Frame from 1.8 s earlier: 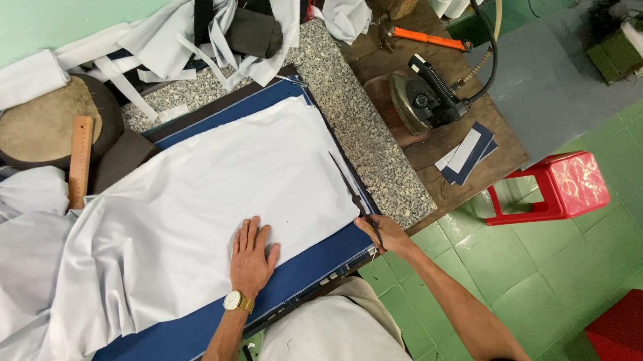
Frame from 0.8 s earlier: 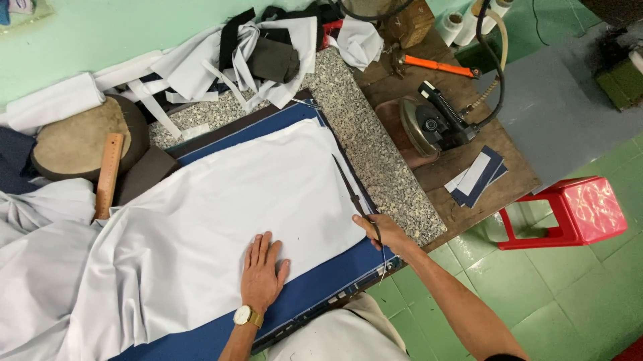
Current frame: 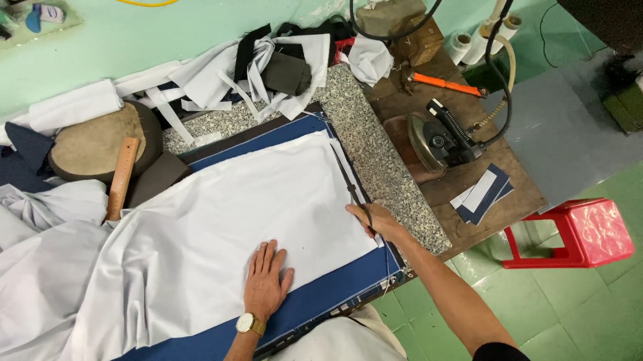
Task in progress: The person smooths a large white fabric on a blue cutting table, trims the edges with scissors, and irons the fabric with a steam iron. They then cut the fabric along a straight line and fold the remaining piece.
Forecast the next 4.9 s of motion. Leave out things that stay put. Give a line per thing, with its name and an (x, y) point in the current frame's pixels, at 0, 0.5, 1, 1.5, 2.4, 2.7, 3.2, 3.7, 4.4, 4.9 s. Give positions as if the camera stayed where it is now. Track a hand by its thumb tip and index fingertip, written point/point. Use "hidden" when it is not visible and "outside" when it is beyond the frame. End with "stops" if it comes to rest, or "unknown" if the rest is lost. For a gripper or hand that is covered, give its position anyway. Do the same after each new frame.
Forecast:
large dark tailor's scissors: (353, 191) (345, 177) (343, 171) (406, 200) (422, 192) (377, 166) (358, 145) (349, 141) (359, 152) (359, 152)
left hand: (291, 270)/(284, 251) (291, 269)/(284, 252) (290, 269)/(284, 251) (332, 247)/(321, 229) (449, 290)/(448, 276) (318, 287)/(315, 277) (270, 298)/(275, 294) (264, 266)/(272, 263) (266, 273)/(271, 271) unknown
right hand: (346, 207)/(363, 226) (339, 194)/(357, 213) (338, 189)/(346, 199) (408, 222)/(402, 223) (427, 220)/(426, 211) (383, 189)/(389, 180) (363, 170)/(370, 168) (359, 166)/(362, 153) (295, 121)/(296, 105) (361, 88)/(367, 81)

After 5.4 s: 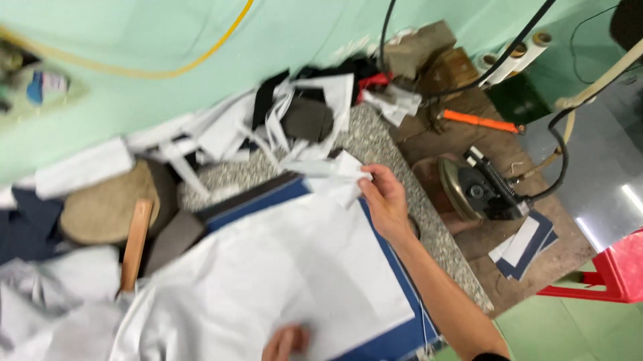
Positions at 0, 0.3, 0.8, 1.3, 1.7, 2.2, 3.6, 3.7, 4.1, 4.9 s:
small white fabric piece: (332, 175) (302, 278) (312, 303) (326, 296) (326, 307) (328, 315) (323, 318) (321, 318) (320, 319) (329, 320)
left hand: (285, 333)/(299, 327) (274, 336)/(286, 319) (291, 334)/(268, 325) (272, 325)/(260, 314) (266, 335)/(259, 329) (271, 351)/(263, 345) (235, 260)/(219, 243) (235, 260)/(217, 242) (239, 267)/(220, 248) (299, 350)/(282, 329)
right hand: (362, 182)/(363, 171) (369, 259)/(367, 247) (350, 310)/(363, 281) (389, 271)/(385, 273) (391, 288)/(393, 282) (398, 302)/(401, 290) (355, 307)/(363, 275) (355, 306)/(363, 275) (355, 304)/(363, 273) (409, 240)/(410, 226)

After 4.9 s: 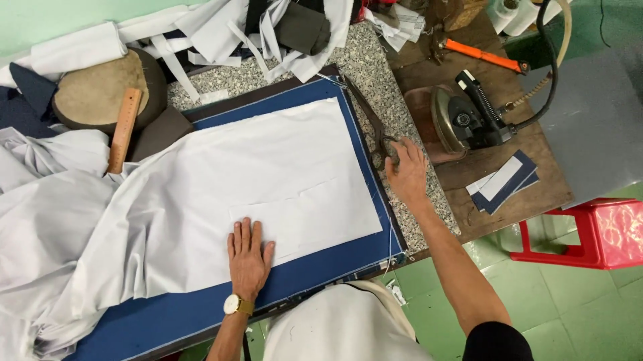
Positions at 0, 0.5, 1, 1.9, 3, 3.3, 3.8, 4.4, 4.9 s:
large white fabric: (171, 216) (171, 216) (171, 216) (171, 216) (171, 216) (175, 226) (177, 227) (182, 231) (178, 233)
left hand: (272, 242)/(257, 222) (277, 253)/(261, 231) (281, 267)/(262, 244) (309, 232)/(297, 204) (308, 232)/(297, 204) (298, 209)/(281, 184) (272, 145)/(249, 124) (255, 145)/(221, 128) (237, 150)/(204, 134)
right hand: (389, 158)/(392, 143) (375, 208)/(380, 188) (368, 214)/(385, 184) (435, 231)/(443, 214) (365, 173)/(373, 149) (323, 154)/(329, 128) (300, 136)/(308, 107) (302, 129)/(324, 95) (301, 131)/(321, 96)

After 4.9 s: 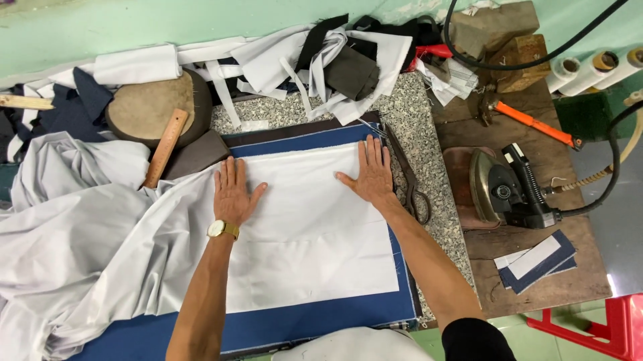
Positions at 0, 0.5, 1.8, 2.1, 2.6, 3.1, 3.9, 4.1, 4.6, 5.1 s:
black and metal steam iron: (510, 191) (510, 189) (368, 242) (294, 238) (319, 177) (354, 173) (280, 173) (302, 189) (313, 274) (252, 274)
left hand: (268, 185)/(240, 163) (221, 305)/(199, 289) (250, 271)/(232, 254) (262, 264)/(243, 243) (261, 265)/(244, 244) (261, 263)/(245, 242) (260, 263)/(241, 244) (259, 262)/(241, 243) (244, 268)/(235, 251) (205, 295)/(203, 285)
right hand: (334, 176)/(360, 143) (484, 171)/(512, 148) (324, 250)/(342, 223) (248, 247)/(260, 232) (281, 170)/(297, 156) (319, 159)/(336, 145) (245, 159)/(260, 156) (267, 173)/(288, 173) (272, 262)/(294, 253) (209, 272)/(231, 266)

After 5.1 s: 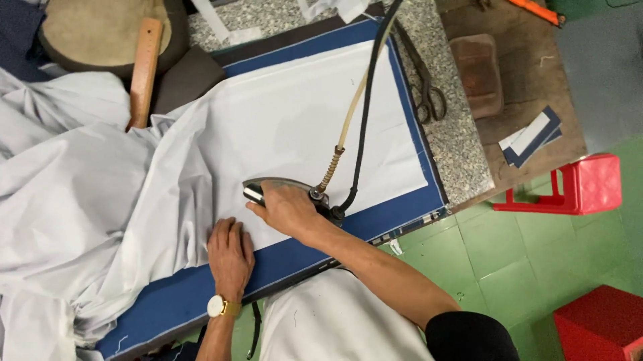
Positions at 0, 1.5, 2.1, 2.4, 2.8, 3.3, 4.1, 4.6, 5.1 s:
large dark tailor's scissors: (423, 77) (423, 77) (423, 77) (423, 77) (423, 77) (423, 77) (423, 73) (432, 79) (370, 264)
black and metal steam iron: (287, 203) (323, 214) (316, 192) (333, 172) (413, 176) (518, 125) (501, 74) stops
left hand: (244, 233)/(239, 223) (240, 174)/(226, 159) (260, 146)/(256, 139) (286, 214)/(279, 203) (294, 217)/(281, 202) (311, 234)/(298, 227) (322, 262)/(312, 259) (297, 278)/(288, 272) (262, 267)/(259, 257)
right hand: (250, 204)/(268, 196) (292, 216)/(305, 210) (283, 191)/(295, 184) (306, 158)/(316, 156) (404, 156)/(417, 147) (512, 89)/(519, 104) (433, 108)/(430, 95) (437, 107)/(437, 90) (386, 292)/(368, 274)

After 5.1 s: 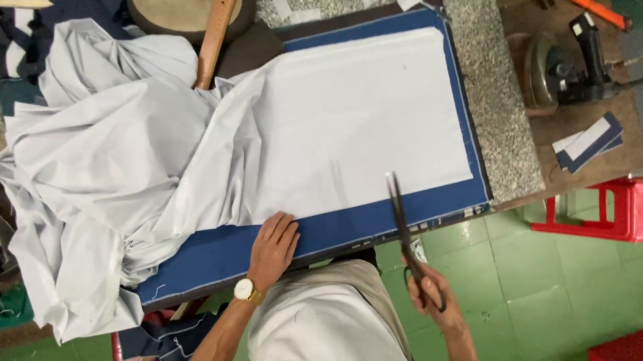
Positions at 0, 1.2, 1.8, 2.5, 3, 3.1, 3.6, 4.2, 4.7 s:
large dark tailor's scissors: (407, 246) (334, 247) (335, 251) (337, 249) (331, 221) (331, 222) (327, 203) (321, 180) (314, 159)
right hand: (422, 274)/(402, 257) (333, 275)/(336, 258) (340, 281)/(333, 266) (333, 279)/(334, 263) (326, 250)/(330, 242) (325, 252)/(330, 244) (322, 227)/(321, 224) (314, 202)/(316, 206) (306, 177)/(314, 196)

